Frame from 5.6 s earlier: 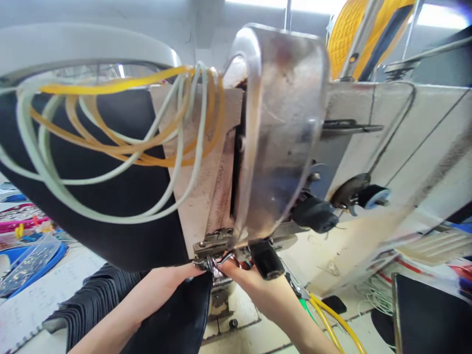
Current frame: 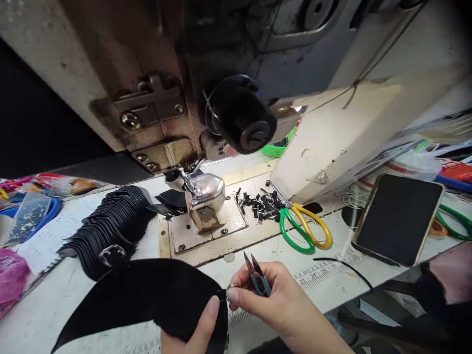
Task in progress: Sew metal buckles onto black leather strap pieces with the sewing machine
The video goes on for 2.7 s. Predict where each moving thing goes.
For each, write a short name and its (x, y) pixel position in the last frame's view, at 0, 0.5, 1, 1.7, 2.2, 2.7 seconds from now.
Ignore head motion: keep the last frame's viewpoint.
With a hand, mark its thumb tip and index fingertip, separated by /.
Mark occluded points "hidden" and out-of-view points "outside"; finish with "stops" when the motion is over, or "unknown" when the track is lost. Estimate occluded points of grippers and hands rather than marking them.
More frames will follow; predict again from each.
blue-handled thread snips: (257, 276) (254, 275) (231, 204) hidden hidden hidden
curved black leather strap piece: hidden hidden (141, 220) (174, 209) stops
metal buckle with black tab: (228, 293) (225, 292) (195, 210) (198, 191) (188, 179) hidden
right hand: (227, 290)/(234, 286) (223, 290)/(231, 286) (198, 211)/(201, 213) (207, 194)/(209, 206) (201, 188)/(193, 189) unknown

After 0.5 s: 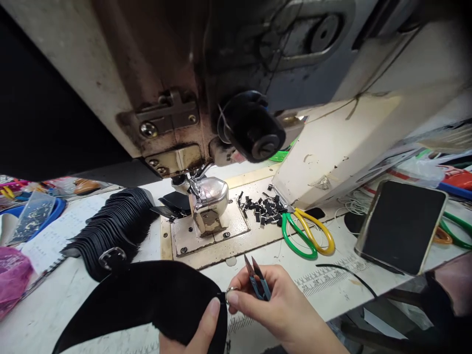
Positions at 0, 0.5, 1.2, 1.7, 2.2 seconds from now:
blue-handled thread snips: (257, 280) (236, 208) hidden hidden hidden
curved black leather strap piece: hidden (147, 222) (179, 212) stops
metal buckle with black tab: (228, 296) (201, 213) (202, 194) (194, 183) hidden
right hand: (226, 295)/(234, 291) (204, 214)/(206, 217) (211, 198)/(213, 209) (208, 193)/(199, 193) unknown

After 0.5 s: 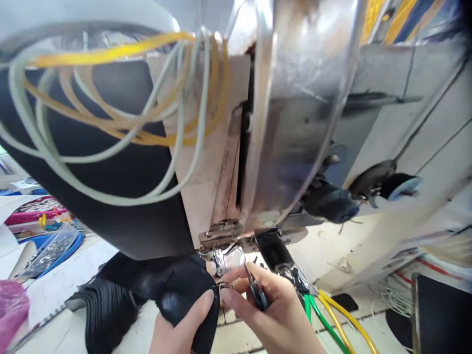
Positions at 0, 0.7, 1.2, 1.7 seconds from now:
curved black leather strap piece: (168, 285) (199, 279) stops
metal buckle with black tab: (222, 288) (221, 262) (220, 256) hidden
left hand: (209, 279)/(205, 270) (211, 253)/(205, 241) stops
right hand: (225, 290)/(226, 293) (229, 268)/(230, 281) (231, 269)/(223, 267) unknown

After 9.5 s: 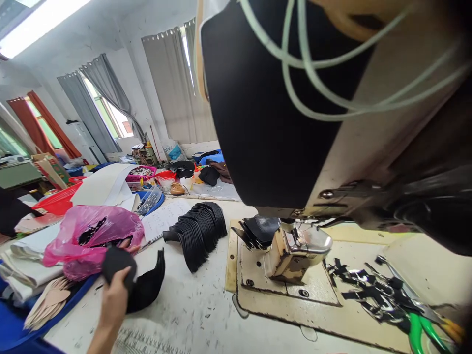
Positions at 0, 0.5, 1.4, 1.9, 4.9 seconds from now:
blue-handled thread snips: hidden outside (366, 343) (364, 342) hidden
curved black leather strap piece: (119, 267) (232, 319) (284, 350) (283, 350) hidden
metal buckle with black tab: hidden (306, 341) outside (323, 353) (302, 233)
left hand: (135, 262)/(134, 261) (245, 314)/(236, 287) outside outside/(320, 344) unknown

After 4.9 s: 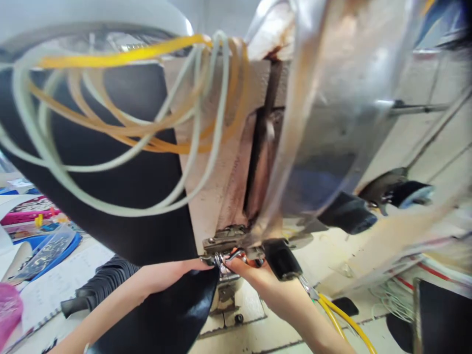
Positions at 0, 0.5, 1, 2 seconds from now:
blue-handled thread snips: hidden (294, 305) outside outside
metal buckle with black tab: (221, 261) hidden hidden (209, 352)
metal buckle with black tab: hidden (274, 304) outside outside
right hand: (226, 253)/(223, 256) (284, 297)/(276, 295) outside outside

